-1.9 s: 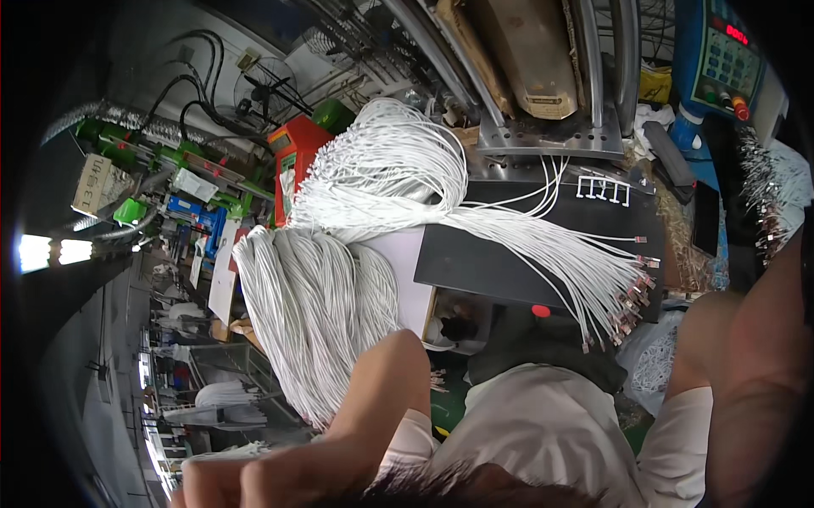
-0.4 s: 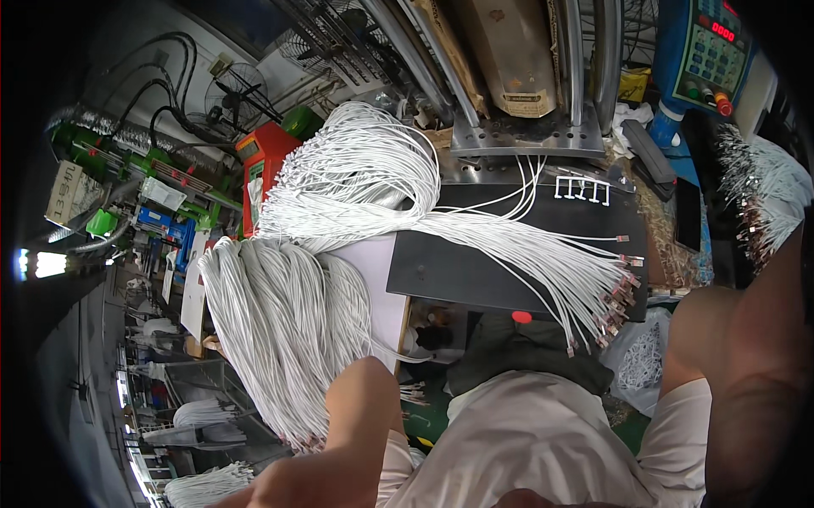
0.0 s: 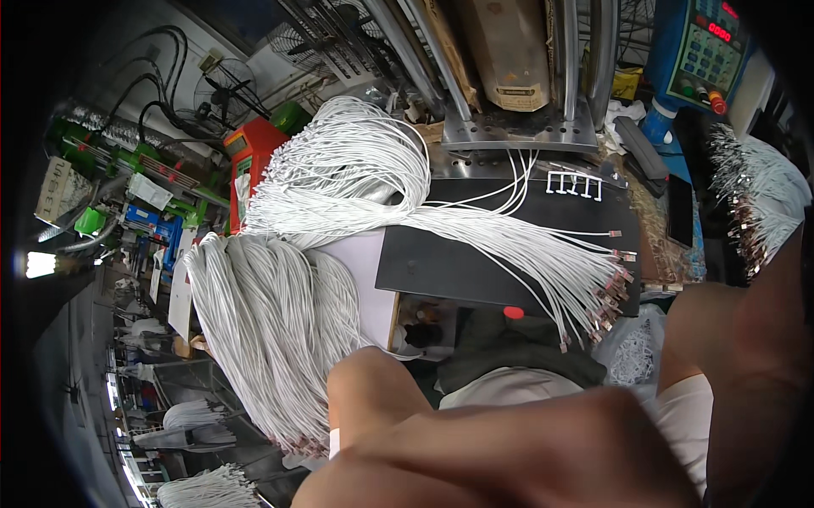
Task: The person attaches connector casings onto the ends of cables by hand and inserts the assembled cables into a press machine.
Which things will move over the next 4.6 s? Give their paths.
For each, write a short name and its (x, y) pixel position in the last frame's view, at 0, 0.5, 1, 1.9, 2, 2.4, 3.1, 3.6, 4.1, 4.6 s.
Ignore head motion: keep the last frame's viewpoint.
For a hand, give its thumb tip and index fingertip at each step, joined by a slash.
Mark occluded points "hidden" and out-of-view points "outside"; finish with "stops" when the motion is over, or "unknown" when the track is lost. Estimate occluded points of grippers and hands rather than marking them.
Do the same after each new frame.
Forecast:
white plastic molding runner: (574, 184) (574, 184) (574, 184) (692, 356) hidden hidden hidden hidden hidden hidden
bunch of four white cables: hidden hidden hidden (524, 224) (524, 217) (559, 238) (546, 203) (545, 196) (529, 258) (536, 225)
left hand: outside (600, 368)/(593, 358) (559, 299)/(561, 248) (451, 208)/(446, 204) (440, 196)/(433, 198) (540, 254)/(535, 236) (518, 199)/(503, 208) (516, 183)/(497, 194) (575, 224)/(578, 234) (556, 200)/(556, 207)
right hand: (581, 395)/(559, 352) (629, 389)/(609, 358) (664, 359)/(649, 338) (695, 359)/(686, 358) (629, 355)/(626, 358) (610, 287)/(635, 238) (582, 213)/(578, 189) (587, 209)/(580, 196) (566, 200)/(551, 198) (576, 207)/(573, 181)

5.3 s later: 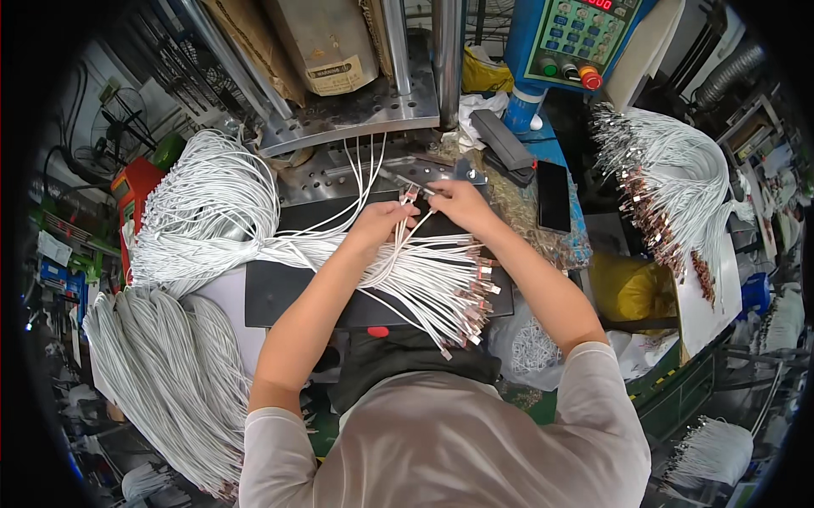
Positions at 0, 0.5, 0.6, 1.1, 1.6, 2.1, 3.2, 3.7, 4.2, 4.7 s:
white plastic molding runner: hidden hidden hidden hidden hidden hidden (367, 158) (405, 193) stops
metal connector fixture bar: (422, 188) (428, 190) (423, 182) (419, 196) (421, 196) (417, 202) (412, 211) (406, 204) hidden hidden
bunch of four white cables: (365, 178) (365, 178) (365, 178) (365, 178) (365, 178) (365, 178) (206, 222) hidden hidden hidden
bunch of four white cables: (402, 237) (403, 236) (403, 233) (405, 242) (407, 240) (409, 246) (414, 255) (414, 235) (375, 161) (374, 185)
left hand: (410, 206)/(417, 216) (408, 201)/(418, 212) (404, 199)/(417, 210) (408, 210)/(413, 218) (414, 205)/(414, 216) (398, 220)/(397, 228) (171, 205)/(176, 230) (413, 259)/(411, 246) (384, 165)/(374, 173) (361, 155)/(354, 130)
right hand: (430, 197)/(425, 190) (426, 204)/(432, 189) (430, 202)/(435, 193) (428, 215)/(429, 201) (428, 216)/(433, 200) (428, 222)/(429, 207) (392, 143)/(395, 127) (443, 205)/(442, 195) (397, 102)/(401, 95) (366, 155)/(374, 127)

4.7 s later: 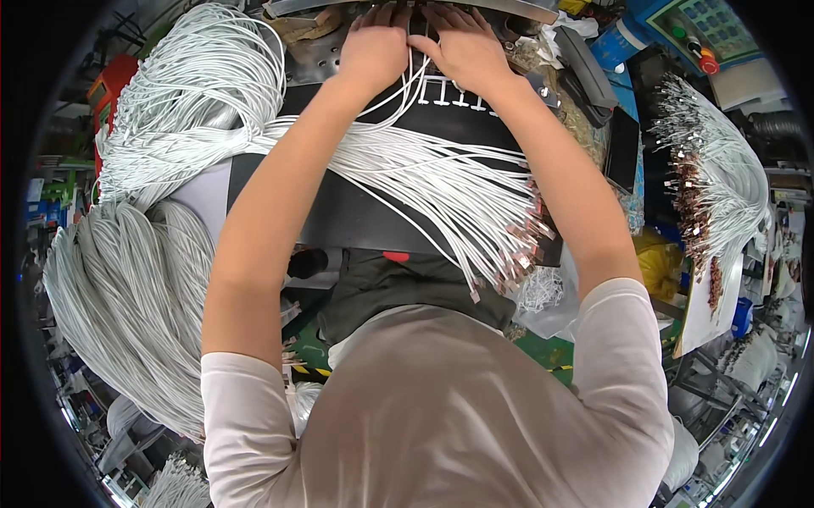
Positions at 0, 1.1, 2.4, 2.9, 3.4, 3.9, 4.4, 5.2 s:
white plastic molding runner: (455, 94) (455, 94) (447, 88) (618, 230) hidden hidden hidden hidden
bunch of four white cables: hidden hidden hidden hidden hidden (497, 155) (371, 93) (425, 107)
left hand: (405, 36)/(402, 6) (294, 247)/(302, 248) unknown
right hand: (416, 36)/(431, 7) (499, 271)/(501, 256) (462, 100)/(473, 73) (616, 244)/(616, 248) (546, 265)/(550, 268) (592, 208)/(588, 199) (429, 135)/(423, 106) (468, 138)/(461, 119)

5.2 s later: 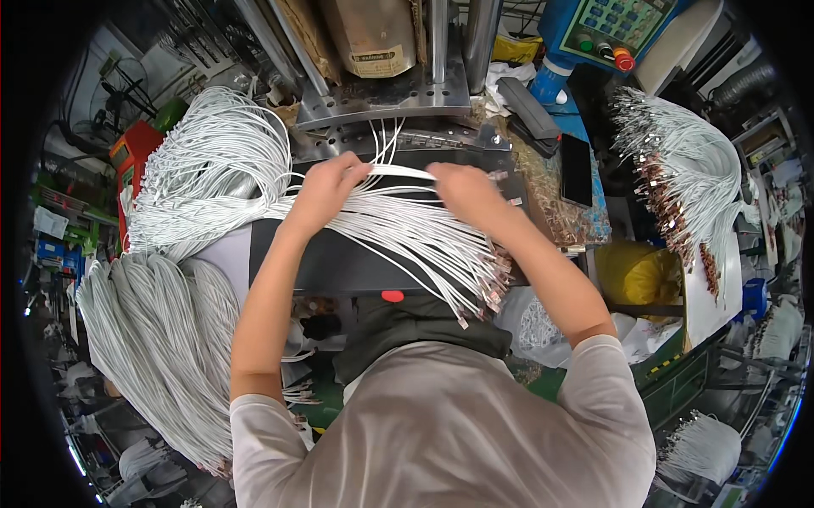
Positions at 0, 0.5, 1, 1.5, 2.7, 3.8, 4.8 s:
metal connector fixture bar: (432, 137) (432, 137) (432, 137) (432, 137) (442, 159) (444, 147) (438, 174)
bunch of four white cables: (384, 145) (384, 145) (384, 145) (384, 145) (384, 145) (384, 145) (382, 121)
bunch of four white cables: (401, 171) (419, 186) (426, 217) (410, 194) (420, 203) (417, 199) (429, 219)
left hand: (369, 172)/(360, 178) (393, 167)/(381, 181) (430, 221)/(435, 235) (417, 154)/(428, 157) (439, 173)/(438, 184) (411, 167)/(413, 182) (397, 126)/(401, 137)
right hand: (440, 192)/(432, 177) (447, 187)/(440, 164) (447, 162)/(446, 151) (453, 177)/(453, 167) (449, 169)/(448, 161) (452, 170)/(456, 158) (414, 69)/(419, 60)

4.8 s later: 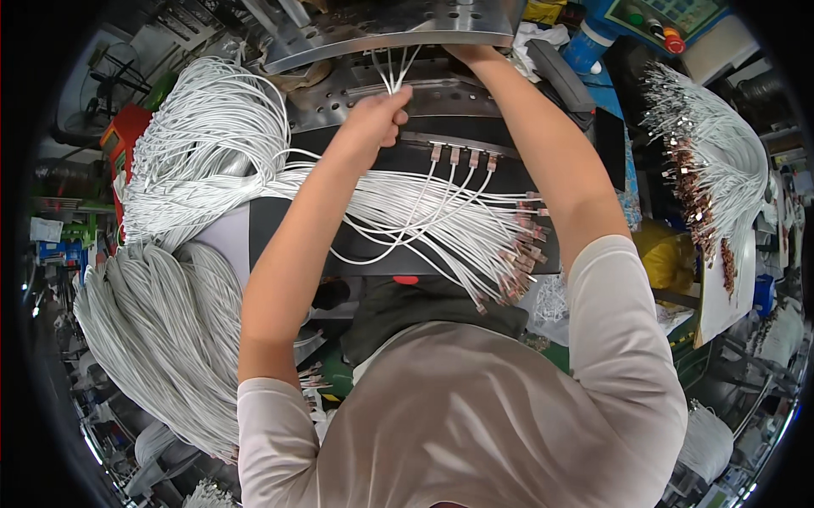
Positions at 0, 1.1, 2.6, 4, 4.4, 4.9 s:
metal connector fixture bar: (458, 144) (412, 83) hidden hidden hidden hidden
bunch of four white cables: (448, 194) (408, 133) (399, 96) stops
left hand: (411, 89)/(416, 101) (432, 167)/(415, 170) (385, 69)/(376, 67) (372, 60)/(371, 44) (366, 48)/(364, 42) (379, 62)/(374, 61)
right hand: (429, 25)/(435, 16) (453, 82)/(454, 74) unknown

